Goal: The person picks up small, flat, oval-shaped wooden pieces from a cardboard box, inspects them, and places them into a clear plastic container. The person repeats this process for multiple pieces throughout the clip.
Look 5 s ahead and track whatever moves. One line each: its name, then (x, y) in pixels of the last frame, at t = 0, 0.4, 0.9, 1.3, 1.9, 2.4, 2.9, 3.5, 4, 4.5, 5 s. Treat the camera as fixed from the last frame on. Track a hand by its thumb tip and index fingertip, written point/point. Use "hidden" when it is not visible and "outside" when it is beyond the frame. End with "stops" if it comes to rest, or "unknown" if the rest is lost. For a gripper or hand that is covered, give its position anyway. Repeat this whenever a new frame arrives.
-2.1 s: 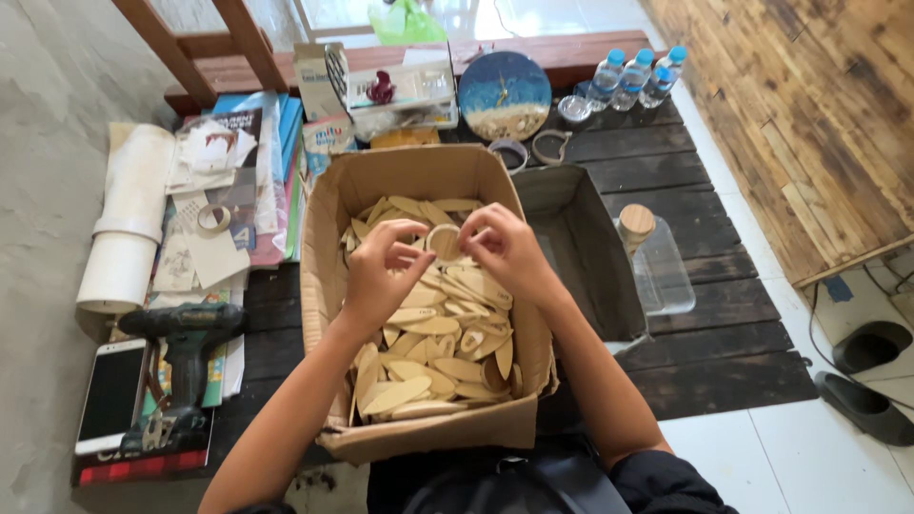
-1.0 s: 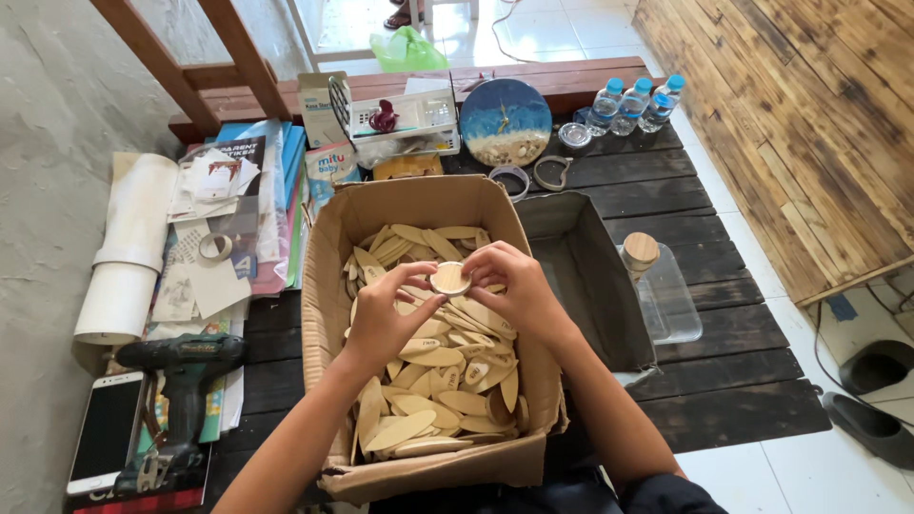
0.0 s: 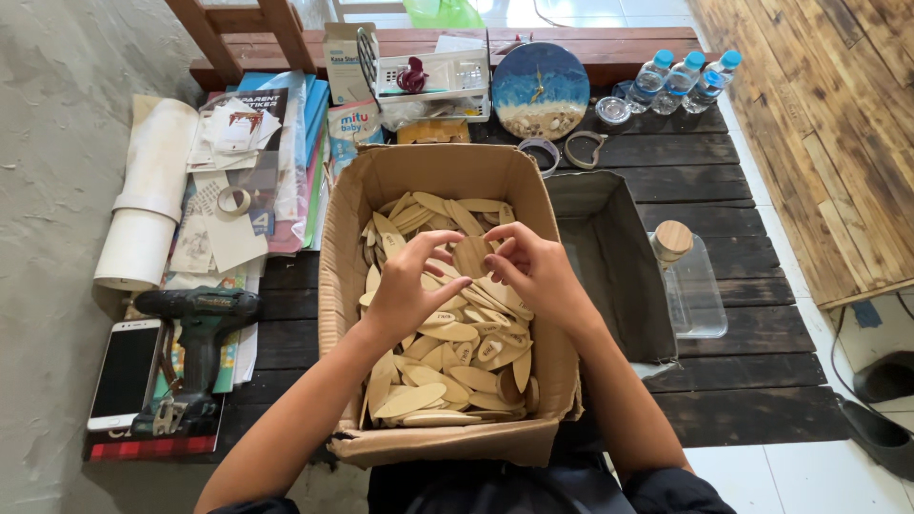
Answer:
round wooden disc: (473, 257) (476, 255) (605, 205) (686, 227) (677, 232) stops
flat oval wooden piece: hidden hidden hidden hidden hidden hidden hidden hidden (485, 280) (482, 250) (486, 250)
left hand: (469, 279)/(461, 237) (469, 277)/(458, 249) (469, 275)/(457, 240) (459, 268)/(454, 238) (457, 266)/(454, 243) (453, 262)/(457, 243) (453, 265)/(459, 258) (476, 302)/(477, 295) (471, 285)/(465, 275) (462, 253)/(470, 242) (455, 265)/(454, 244)
right hand: (491, 259)/(486, 237) (481, 268)/(489, 213) (592, 225)/(621, 186) (680, 243)/(700, 212) (662, 255)/(688, 217) (665, 255)/(693, 220) outside outside (503, 288)/(540, 313) (495, 248)/(490, 244) (494, 263)/(500, 235)

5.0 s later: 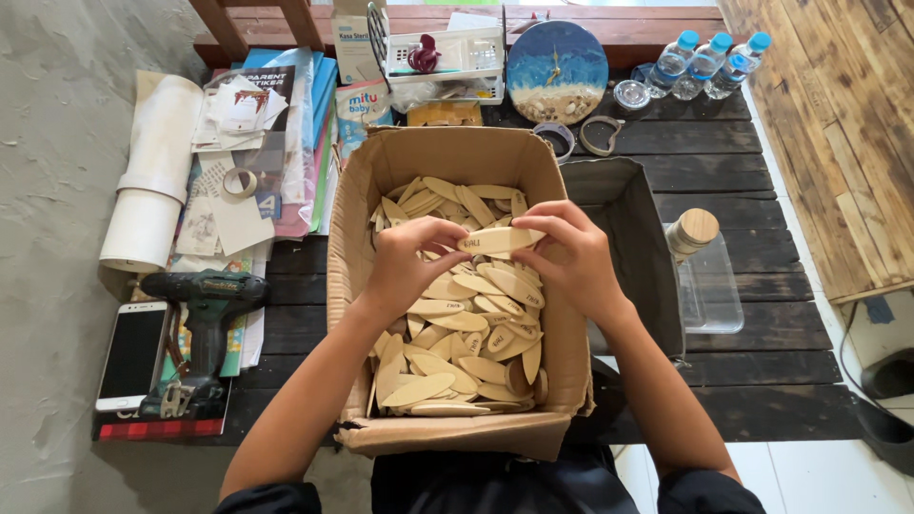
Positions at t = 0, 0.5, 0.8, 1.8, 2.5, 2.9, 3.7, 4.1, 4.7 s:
flat oval wooden piece: (500, 240) (493, 235) (491, 237) (490, 231) (494, 231) (494, 231) (492, 237) (504, 242) (588, 276)
right hand: (508, 254)/(515, 225) (528, 236)/(525, 221) (528, 236)/(521, 222) (531, 230)/(521, 223) (523, 239)/(520, 215) (525, 237)/(520, 219) (526, 235)/(525, 225) (511, 252)/(513, 222) (598, 288)/(599, 270)

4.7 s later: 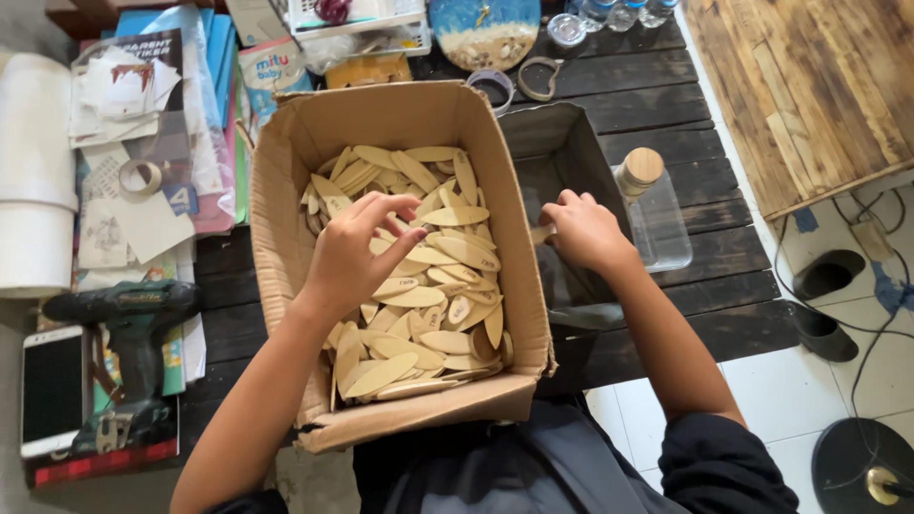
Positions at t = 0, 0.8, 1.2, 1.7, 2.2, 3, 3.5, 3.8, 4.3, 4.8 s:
flat oval wooden piece: hidden (435, 222) (437, 220) (429, 217) (429, 218) (423, 205) stops
left hand: (423, 228)/(419, 206) (418, 231)/(411, 215) (402, 231)/(402, 206) (411, 236)/(401, 210) (411, 240)/(400, 210) (398, 221)/(397, 199) (393, 218)/(395, 210) (399, 222)/(398, 199) stops
right hand: (553, 243)/(553, 224) (473, 255)/(459, 241) (461, 201)/(470, 188) (460, 209)/(468, 191) (449, 225)/(457, 203) (457, 211)/(463, 199) (461, 205)/(463, 197) (463, 202)/(467, 195) (457, 211)/(460, 170) (461, 210)/(460, 186)

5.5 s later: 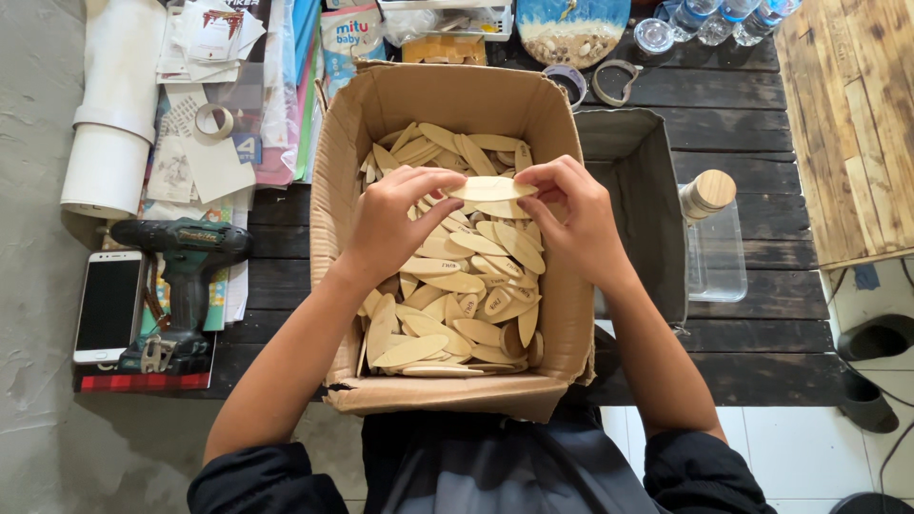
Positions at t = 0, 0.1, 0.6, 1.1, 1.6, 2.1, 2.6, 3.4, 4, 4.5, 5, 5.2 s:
flat oval wooden piece: (491, 188) (493, 189) (487, 188) (633, 149) (607, 243) stops
flat oval wooden piece: hidden hidden hidden hidden hidden hidden (478, 202) (500, 213) (492, 191) (491, 196) stops
left hand: (458, 200)/(465, 182) (459, 197)/(464, 184) (460, 202)/(463, 173) (470, 207)/(476, 178) (464, 208)/(466, 192) (460, 203)/(466, 191) (456, 196)/(462, 186) (474, 214)/(479, 191) (462, 205)/(464, 182) (460, 207)/(455, 164) (463, 216)/(460, 175) (461, 216)/(458, 177)
right hand: (518, 197)/(522, 176) (518, 195)/(521, 179) (529, 188)/(526, 171) (639, 169)/(658, 146) (616, 230)/(622, 191) (483, 261)/(457, 236) (478, 215)/(470, 179) (503, 188)/(490, 200) (516, 200)/(523, 167) (525, 199)/(526, 182) stops

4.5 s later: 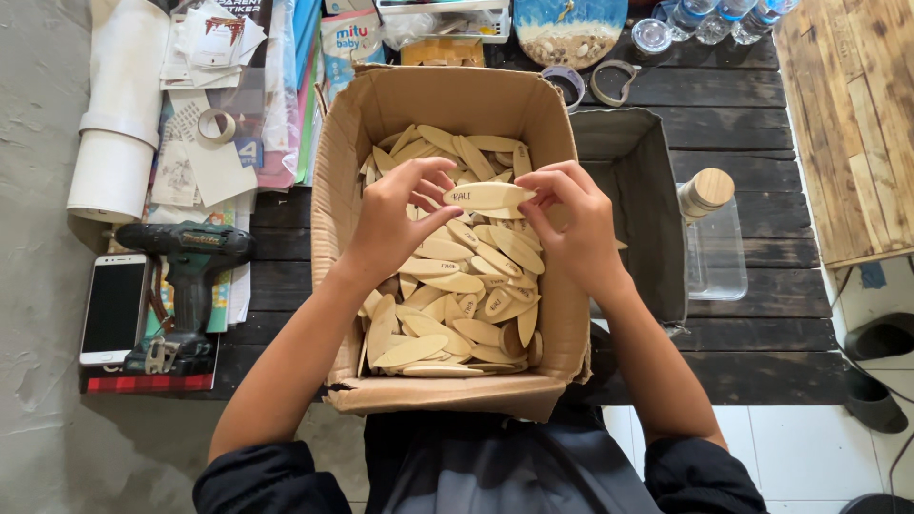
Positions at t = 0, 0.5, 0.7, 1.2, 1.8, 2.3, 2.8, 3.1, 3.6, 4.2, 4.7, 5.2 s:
flat oval wooden piece: (488, 196) (489, 198) (488, 199) (484, 198) (486, 201) (488, 196) (490, 191) (490, 195) (490, 194) (632, 195) (620, 212) (606, 232)
left hand: (458, 208)/(453, 165) (461, 216)/(458, 175) (459, 216)/(455, 177) (454, 208)/(450, 206) (454, 209)/(461, 202) (455, 206)/(458, 189) (452, 201)/(457, 188) (452, 197)/(454, 192) (457, 209)/(458, 188) (466, 211)/(472, 192) (456, 209)/(460, 193) (457, 215)/(460, 198)
right hand: (522, 199)/(522, 182) (522, 203)/(522, 180) (522, 204)/(519, 182) (523, 199)/(519, 193) (526, 193)/(523, 187) (513, 210)/(519, 182) (518, 204)/(517, 184) (517, 199)/(513, 190) (526, 192)/(525, 174) (646, 204)/(661, 195) (577, 193)/(573, 167) (475, 251)/(468, 240)

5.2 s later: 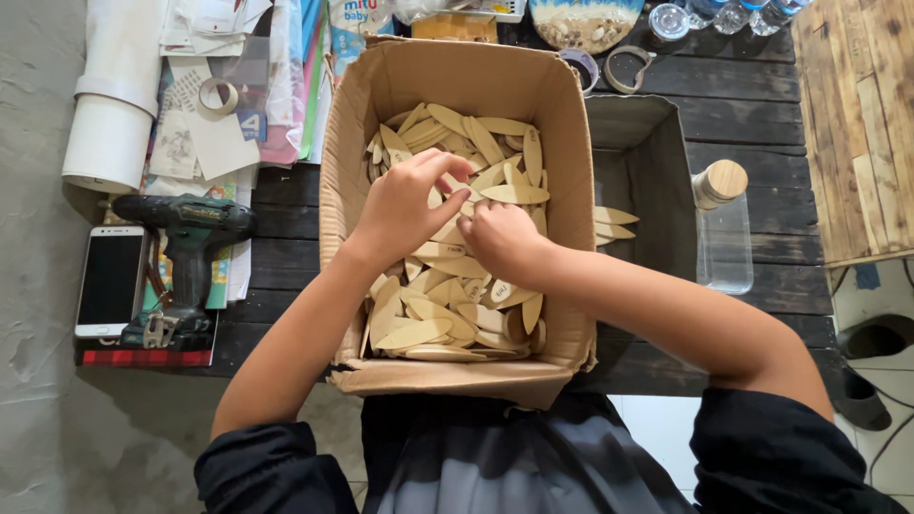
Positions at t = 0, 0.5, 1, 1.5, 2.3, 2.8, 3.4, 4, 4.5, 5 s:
flat oval wooden piece: hidden hidden (483, 184) (493, 188) (501, 181) (508, 171) (504, 170) stops
left hand: (467, 196)/(471, 178) (465, 195)/(466, 182) (480, 199)/(483, 168) (487, 202)/(473, 181) (469, 196)/(462, 169) (469, 188)/(466, 163) (462, 181)/(455, 161) (461, 173)/(462, 168) (463, 184)/(463, 162) (464, 182)/(467, 161)
right hand: (480, 236)/(473, 224) (490, 201)/(476, 188) (487, 180)/(496, 166) (507, 203)/(518, 174) (528, 187)/(531, 166) (548, 176)/(551, 160) (550, 175)/(548, 160) (545, 174)/(538, 172) (547, 175)/(536, 167) (538, 184)/(542, 159)

